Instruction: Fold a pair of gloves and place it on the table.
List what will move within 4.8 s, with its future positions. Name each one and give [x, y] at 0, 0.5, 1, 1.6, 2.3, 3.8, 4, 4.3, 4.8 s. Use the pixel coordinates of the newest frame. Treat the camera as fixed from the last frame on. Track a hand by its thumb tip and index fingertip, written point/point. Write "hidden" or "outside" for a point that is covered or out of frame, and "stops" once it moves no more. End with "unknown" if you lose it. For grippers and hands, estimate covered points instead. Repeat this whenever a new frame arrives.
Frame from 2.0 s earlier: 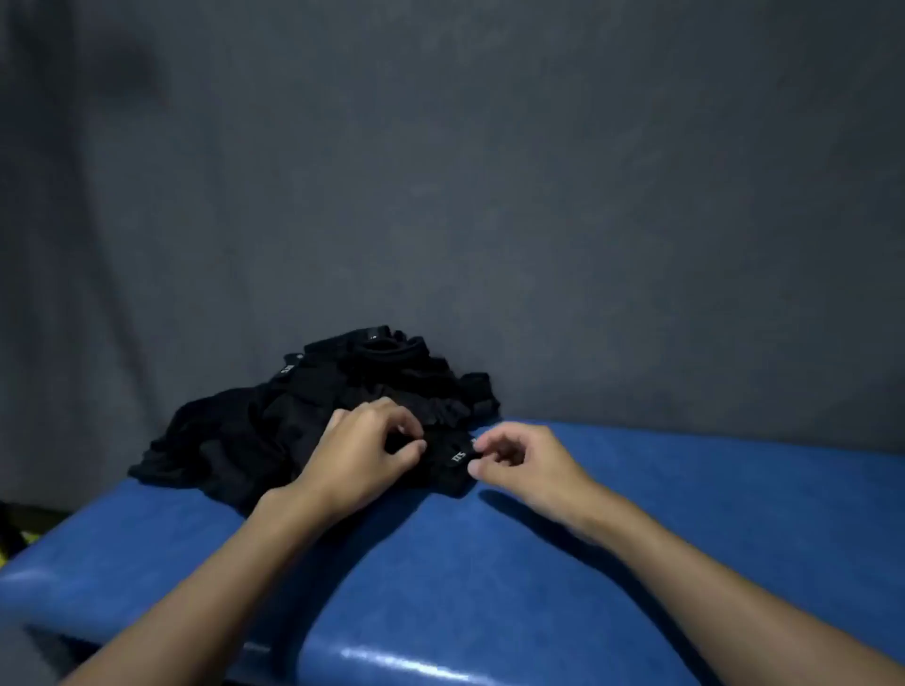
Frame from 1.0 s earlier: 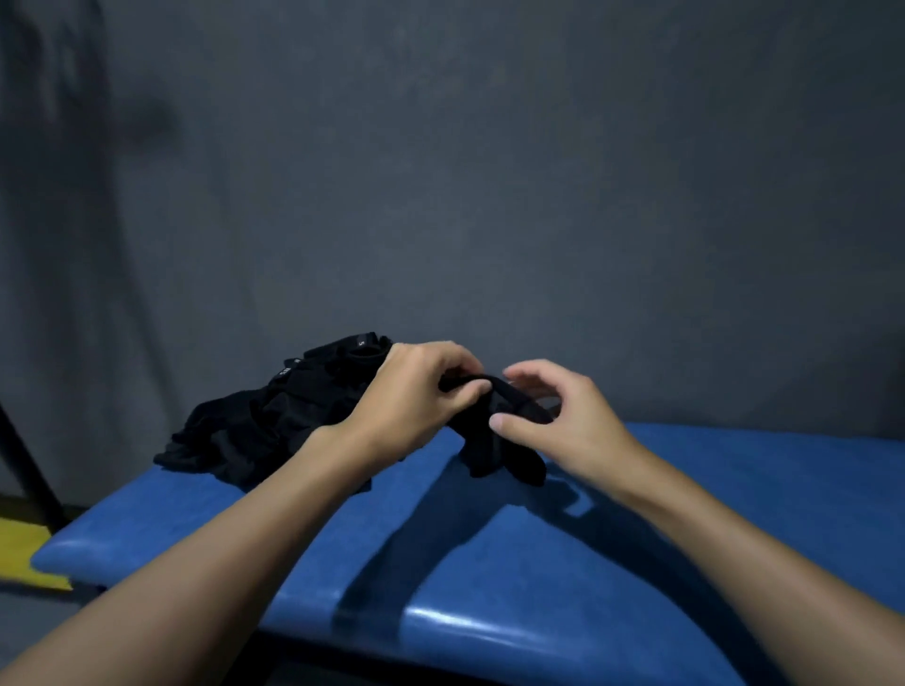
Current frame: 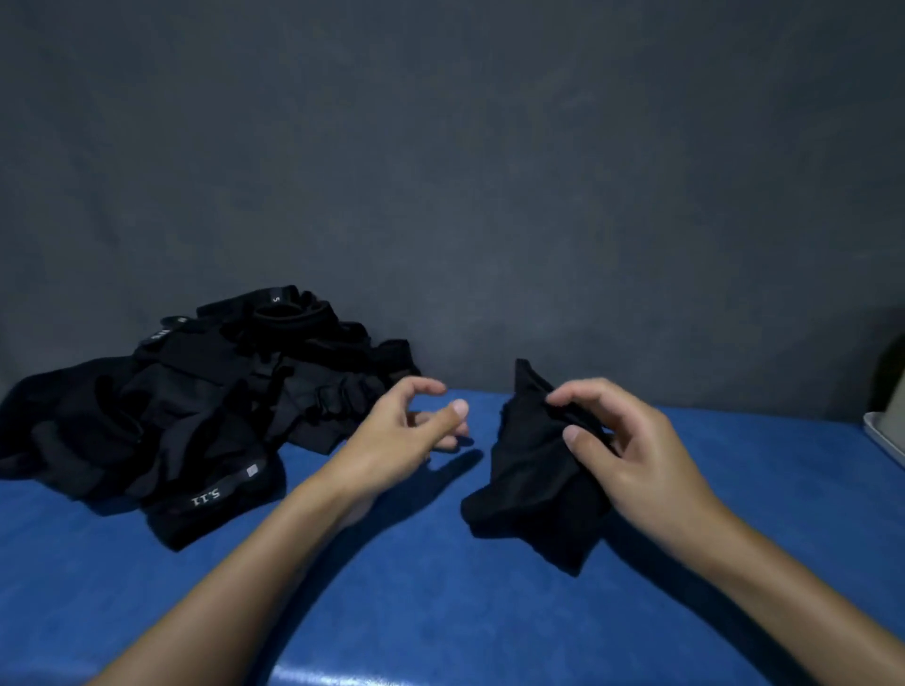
black fingerless glove: [540, 474] [513, 462] [509, 497] [526, 491] [505, 501] stops
black fingerless glove: [212, 474] [212, 474] [212, 474] [212, 474] [212, 474] [212, 474] [212, 474] [172, 479] [227, 435]
left hand: [465, 401]/[451, 386] [475, 402]/[459, 388] [463, 414]/[472, 413] [518, 504]/[499, 451] [503, 516]/[477, 435] [265, 474]/[276, 437] [215, 484]/[229, 430] [197, 462]/[209, 398] [212, 416]/[211, 348]
right hand: [566, 428]/[543, 409] [560, 422]/[525, 369] [542, 458]/[541, 443] [568, 544]/[560, 548] [530, 520]/[522, 445] [311, 490]/[315, 466] [233, 476]/[238, 450] [220, 463]/[223, 438] [295, 393]/[270, 378]

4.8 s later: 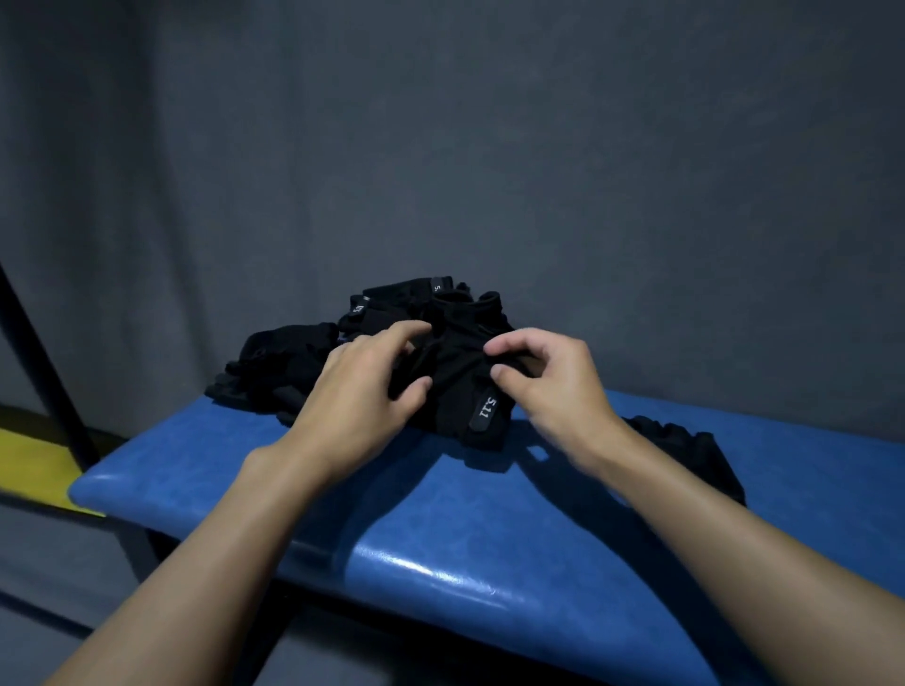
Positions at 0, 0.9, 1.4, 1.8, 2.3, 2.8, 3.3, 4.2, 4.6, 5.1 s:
black fingerless glove: [689, 455] [689, 455] [689, 455] [689, 455] [694, 474] [664, 439] [630, 438] stops
black fingerless glove: [464, 389] [687, 410] [692, 385] [745, 409] [854, 479] [817, 459] [818, 534] [817, 533] [789, 527] [789, 527]
left hand: [429, 376]/[431, 322] [642, 338]/[642, 329] [681, 339]/[668, 317] [706, 386]/[711, 350] [726, 500]/[698, 452] [700, 438]/[675, 406] [747, 458]/[743, 437] [816, 547]/[765, 470] [814, 554]/[767, 467] [836, 532]/[785, 459]
right hand: [493, 365]/[482, 350] [680, 392]/[670, 349] [720, 390]/[720, 358] [763, 419]/[783, 372] [871, 460]/[877, 387] [844, 455]/[861, 380] [843, 502]/[834, 439] [879, 610]/[893, 595] [842, 560]/[816, 496] [842, 567]/[815, 493]

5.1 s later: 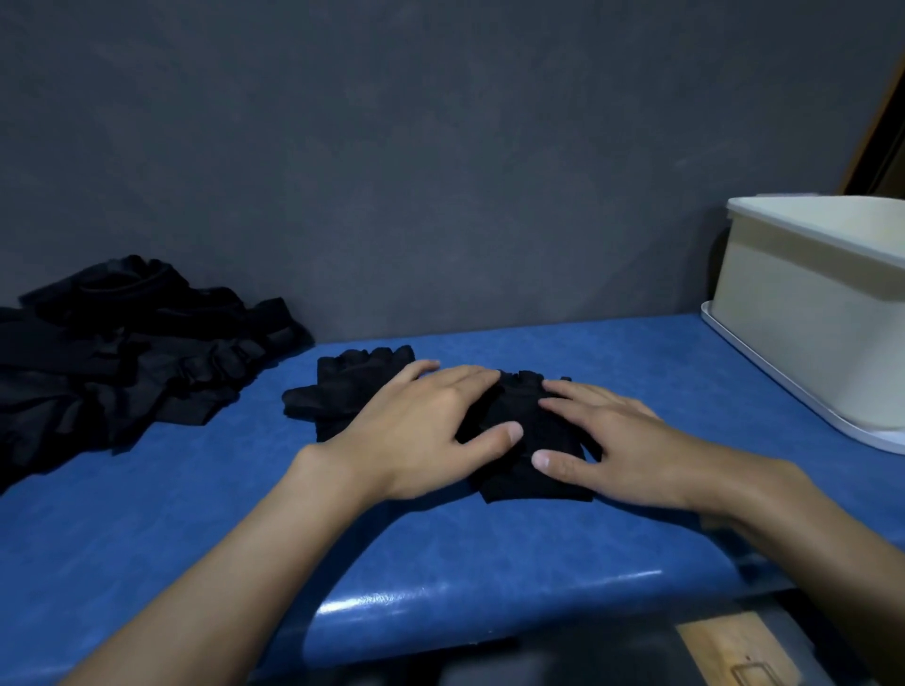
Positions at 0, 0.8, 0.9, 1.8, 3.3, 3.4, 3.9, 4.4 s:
black fingerless glove: hidden hidden hidden hidden [276, 290] [279, 284] [332, 303] [362, 333]
left hand: [513, 428]/[498, 368] [497, 460]/[490, 384] [491, 465]/[484, 392] [200, 369]/[213, 348] [196, 338]/[209, 316] [200, 320]/[218, 313] [256, 286]/[301, 283] [334, 316]/[333, 274]
right hand: [530, 456]/[530, 390] [529, 464]/[512, 383] [531, 475]/[514, 399] [294, 383]/[290, 363] [304, 236]/[302, 243] [317, 231]/[314, 238] [387, 316]/[381, 315] [415, 320]/[414, 294]

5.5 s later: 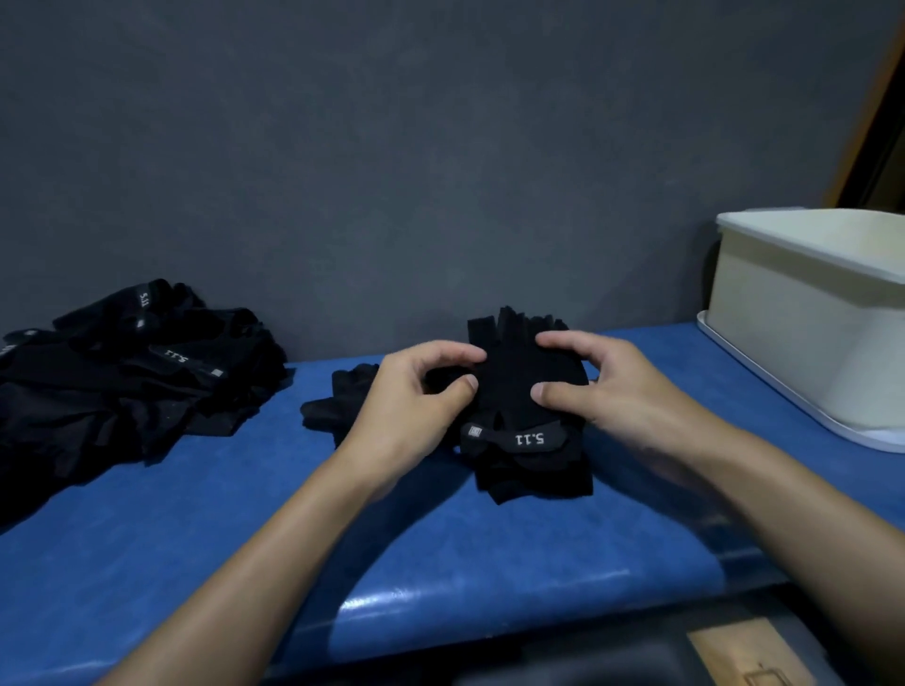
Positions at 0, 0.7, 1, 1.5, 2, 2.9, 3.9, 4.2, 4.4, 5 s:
black fingerless glove: [515, 389] [520, 418] [522, 420] [522, 416] [526, 416] [525, 419] stops
left hand: [472, 377]/[488, 358] [498, 419]/[486, 375] [501, 423]/[485, 382] [500, 419]/[494, 380] [503, 439]/[506, 410] [510, 483]/[511, 449] [504, 458]/[495, 400] [502, 458]/[486, 390] [478, 422]/[483, 383] [464, 422]/[474, 400]
right hand: [527, 391]/[527, 337] [540, 398]/[539, 388] [549, 423]/[549, 402] [549, 411]/[545, 401] [559, 478]/[544, 436] [567, 444]/[566, 473] [547, 456]/[529, 407] [546, 441]/[537, 396] [550, 439]/[540, 395] [549, 457]/[529, 426]

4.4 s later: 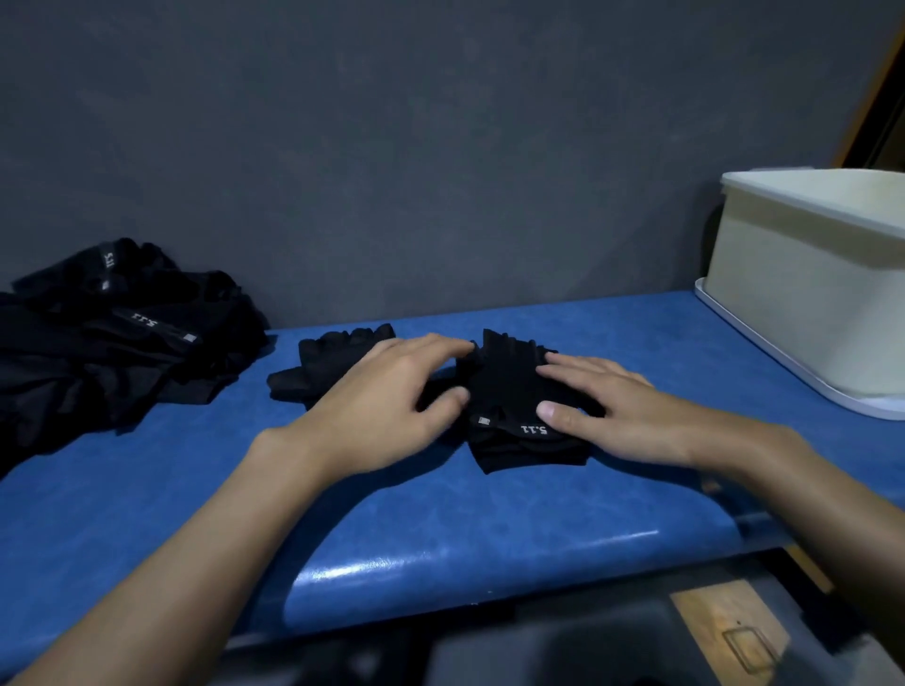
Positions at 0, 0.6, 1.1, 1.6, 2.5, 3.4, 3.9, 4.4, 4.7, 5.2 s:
black fingerless glove: [526, 454] [526, 454] [526, 454] [524, 425] [515, 375] [518, 374] [586, 364] [615, 311] [614, 295] [614, 292]
black fingerless glove: [509, 390] [507, 389] [521, 389] [520, 389] [515, 366] [518, 368] [583, 361] [613, 308] [613, 292] [614, 289]
left hand: [465, 388]/[471, 349] [450, 389]/[462, 367] [496, 430]/[501, 386] [509, 470]/[512, 404] [487, 360]/[466, 302] [502, 389]/[494, 336] [577, 382]/[559, 344] [608, 319]/[591, 289] [610, 302]/[593, 274] [605, 301]/[590, 262]
right hand: [540, 406]/[531, 363] [539, 425]/[519, 394] [565, 471]/[548, 427] [567, 416]/[555, 421] [544, 356]/[543, 363] [524, 400]/[525, 340] [600, 384]/[600, 320] [643, 364]/[673, 328] [642, 363]/[671, 324] [637, 362]/[663, 324]

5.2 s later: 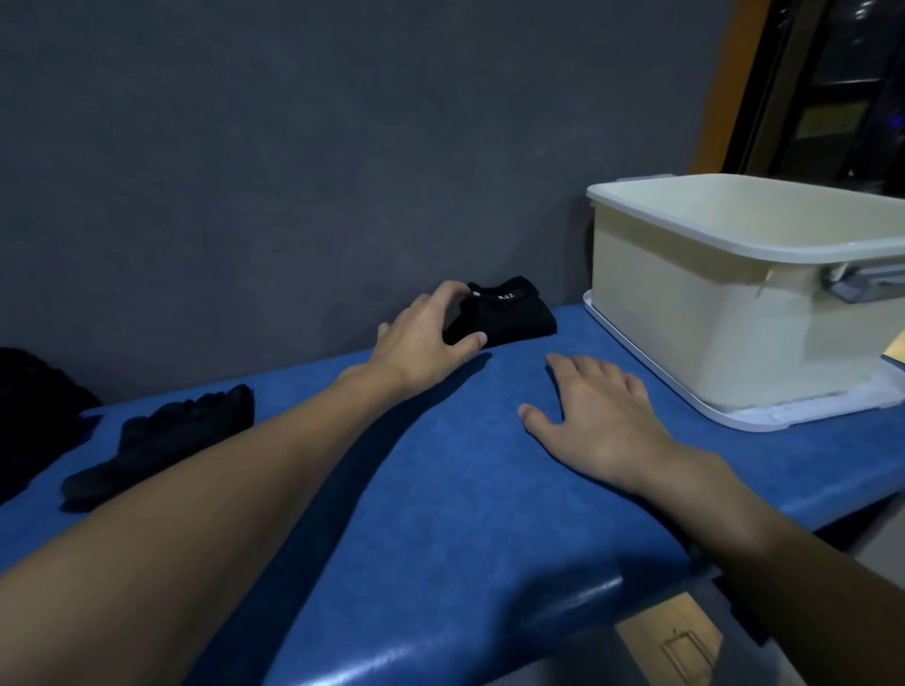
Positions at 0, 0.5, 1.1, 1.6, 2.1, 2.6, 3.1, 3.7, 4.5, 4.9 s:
black fingerless glove: [170, 438] [164, 446] [157, 457] [61, 507] stops
black fingerless glove: outside outside outside outside outside outside [87, 423] [107, 444] [56, 388] [187, 408]
left hand: [485, 331]/[468, 289] [271, 395]/[264, 387] [150, 499]/[183, 466] outside outside outside [62, 390]/[46, 328] [22, 363]/[9, 337] outside/[45, 313] [113, 404]/[147, 341]
right hand: [517, 398]/[546, 349] [341, 423]/[355, 370] [199, 485]/[191, 481] [68, 436]/[65, 416] outside outside [137, 349]/[105, 336] [138, 390]/[127, 375] [149, 353]/[124, 312] [242, 410]/[219, 361]

